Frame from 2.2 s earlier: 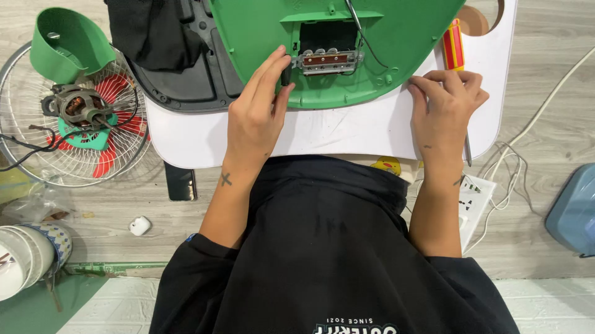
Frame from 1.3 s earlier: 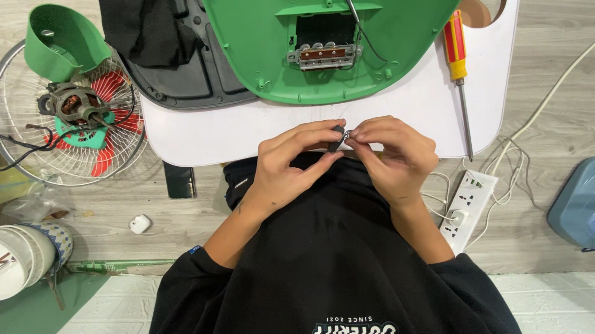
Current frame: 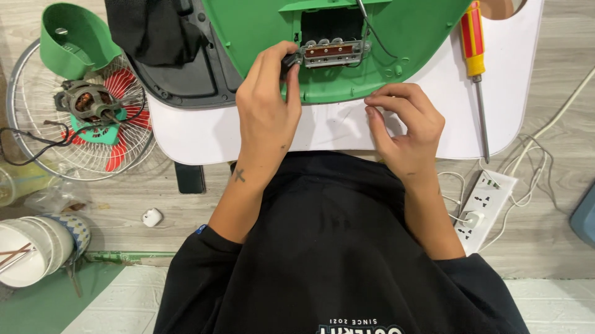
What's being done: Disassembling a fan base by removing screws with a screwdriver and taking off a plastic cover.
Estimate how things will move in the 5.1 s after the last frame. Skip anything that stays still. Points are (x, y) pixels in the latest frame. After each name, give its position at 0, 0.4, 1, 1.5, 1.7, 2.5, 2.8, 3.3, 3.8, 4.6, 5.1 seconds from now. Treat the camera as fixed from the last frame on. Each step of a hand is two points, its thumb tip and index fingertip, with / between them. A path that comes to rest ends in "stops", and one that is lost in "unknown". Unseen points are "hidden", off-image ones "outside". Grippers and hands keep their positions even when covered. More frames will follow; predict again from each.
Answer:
small black capacitor: (290, 61) (289, 61) (286, 57) (280, 73) (278, 75) (280, 73) (281, 72) (277, 69) (280, 67) (289, 57) (286, 55)
small silver screw: hidden hidden hidden (294, 69) (293, 71) (295, 69) (296, 67) (294, 63) (295, 59) (300, 53) (299, 53)
red and yellow screwdriver: (476, 73) (476, 73) (476, 73) (475, 70) (490, 75) (347, 175) (348, 165) (343, 161) (330, 157) (312, 150) (306, 145)
left hand: (289, 65)/(295, 51) (290, 63)/(294, 47) (282, 59)/(290, 42) (288, 81)/(280, 60) (285, 79)/(279, 61) (289, 78)/(281, 59) (291, 76)/(283, 56) (286, 72)/(279, 51) (288, 71)/(282, 49) (288, 62)/(285, 42) (288, 60)/(280, 38)
right hand: (372, 104)/(369, 101) (372, 102)/(367, 101) (375, 102)/(369, 100) (474, 98)/(482, 75) (497, 100)/(496, 85) (342, 147)/(351, 156) (343, 133)/(346, 149) (340, 130)/(343, 143) (329, 129)/(333, 139) (304, 126)/(311, 120) (320, 128)/(304, 118)

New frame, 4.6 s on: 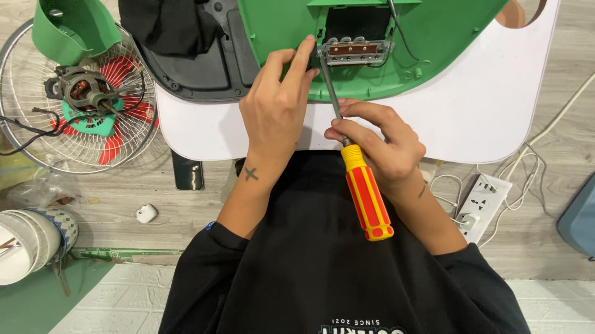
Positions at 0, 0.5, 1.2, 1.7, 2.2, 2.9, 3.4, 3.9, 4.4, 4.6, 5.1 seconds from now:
red and yellow screwdriver: (351, 154) (352, 150) (338, 151) (333, 154) (334, 153) (342, 165) (341, 153) (348, 150) (350, 151) stops
left hand: (307, 61)/(308, 41) (307, 59)/(302, 36) (307, 59)/(303, 34) (311, 60)/(304, 29) (347, 197)/(348, 200) (333, 189)/(354, 152) (338, 184)/(354, 168) (310, 162)/(272, 104) (313, 62)/(299, 21) (308, 62)/(307, 34) (306, 60)/(306, 37)
right hand: (327, 128)/(335, 122) (348, 131)/(330, 119) (331, 118)/(324, 116) (315, 124)/(329, 121) (311, 113)/(325, 118) (349, 227)/(340, 233) (340, 231)/(330, 237) (350, 224)/(331, 226) (351, 226)/(333, 226) (355, 224)/(335, 224) (359, 228)/(340, 226)

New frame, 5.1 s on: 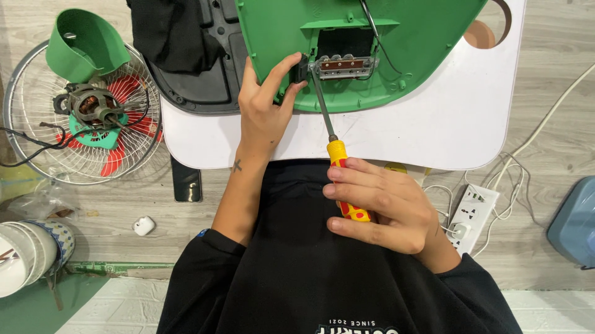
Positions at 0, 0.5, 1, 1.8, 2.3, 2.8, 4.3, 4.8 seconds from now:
red and yellow screwdriver: (337, 148) (339, 147) (344, 146) (338, 144) (334, 146) (333, 146) (334, 150) (357, 135)
right hand: (346, 222)/(329, 221) (331, 205)/(340, 218) (335, 200)/(346, 223) (343, 214)/(342, 217) (332, 221)/(332, 220) (327, 216)/(339, 191) (329, 212)/(323, 219) (382, 188)/(389, 158)

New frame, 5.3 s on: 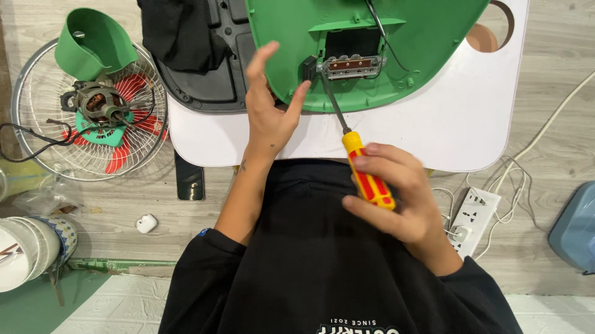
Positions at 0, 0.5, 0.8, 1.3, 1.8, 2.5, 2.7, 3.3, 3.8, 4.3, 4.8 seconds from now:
red and yellow screwdriver: (351, 141) (380, 142) (347, 145) (336, 151) (339, 148) (344, 147) (344, 147) (464, 133) (406, 134) (415, 137) (451, 64)
green plastic fan base: (357, 37) (362, 38) (358, 34) (352, 37) (353, 38) (351, 40) (350, 41) (344, 35) (347, 39) (349, 32) outside
left hand: (306, 81)/(273, 49) (305, 69)/(280, 38) (295, 72)/(281, 43) (291, 72)/(272, 42) (302, 70)/(283, 48) (306, 73)/(294, 62) (304, 74)/(293, 61) (310, 80)/(302, 55) (309, 79)/(303, 62) (312, 81)/(303, 64) (313, 75)/(308, 52)
right hand: (346, 197)/(348, 192) (398, 177)/(387, 158) (333, 208)/(341, 184) (322, 224)/(327, 219) (321, 215)/(334, 203) (331, 210)/(344, 182) (335, 208)/(346, 180) (484, 95)/(514, 68) (404, 97)/(413, 62) (407, 98)/(413, 64) (444, 62)/(471, 21)

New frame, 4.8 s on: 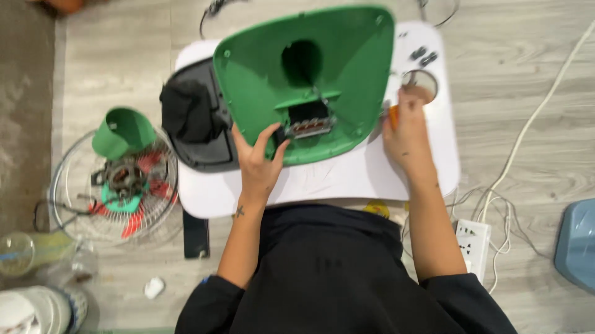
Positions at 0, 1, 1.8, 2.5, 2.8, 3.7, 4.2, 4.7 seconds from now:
red and yellow screwdriver: (395, 119) (397, 143) stops
black cloth: (191, 111) (191, 111) (188, 112) (169, 118) (191, 161) (255, 208) (253, 210) (248, 208)
black plastic base cover: (212, 139) (212, 139) (212, 139) (212, 139) (212, 139) (212, 139) (197, 124) (174, 119)
left hand: (287, 140)/(279, 126) (264, 148)/(236, 129) (228, 140)/(213, 121) (150, 140)/(138, 131) (157, 164)/(148, 154) (205, 159)/(187, 139) (168, 153)/(155, 134) (124, 152)/(104, 146)
right hand: (389, 118)/(399, 88) outside (440, 329)/outside (377, 223)/(379, 244) (292, 193)/(272, 175) (268, 231)/(259, 191) (274, 209)/(267, 196) (272, 196)/(264, 186)

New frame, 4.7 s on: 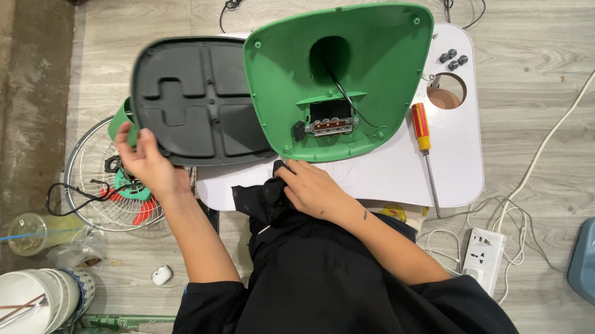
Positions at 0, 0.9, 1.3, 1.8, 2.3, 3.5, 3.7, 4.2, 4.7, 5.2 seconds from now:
green plastic fan base: (335, 80) (335, 80) (335, 80) (335, 80) (335, 80) (335, 80) (322, 28) (269, 32) (254, 36) (250, 39)
black cloth: (265, 198) (260, 174) (204, 114) stops
black plastic base cover: (206, 100) (122, 101) (290, 163) (237, 200) (331, 202) (329, 104) (326, 106) (328, 97) (331, 89) (333, 88)
left hand: (144, 131)/(125, 124) (103, 181)/(89, 174) (230, 150)/(226, 134) (277, 182)/(305, 187) (317, 195)/(333, 183) (268, 140)/(242, 108) (266, 134)/(236, 105) (267, 123)/(236, 96) (271, 117)/(236, 89) (277, 113)/(238, 84)
right hand: (289, 188)/(282, 177) (276, 175)/(268, 164) (310, 167)/(311, 126) (347, 172)/(372, 104) (405, 164)/(416, 138) (401, 117)/(427, 98) (395, 123)/(420, 104) (393, 115)/(418, 91) (395, 111)/(418, 87) (397, 112)/(418, 87)

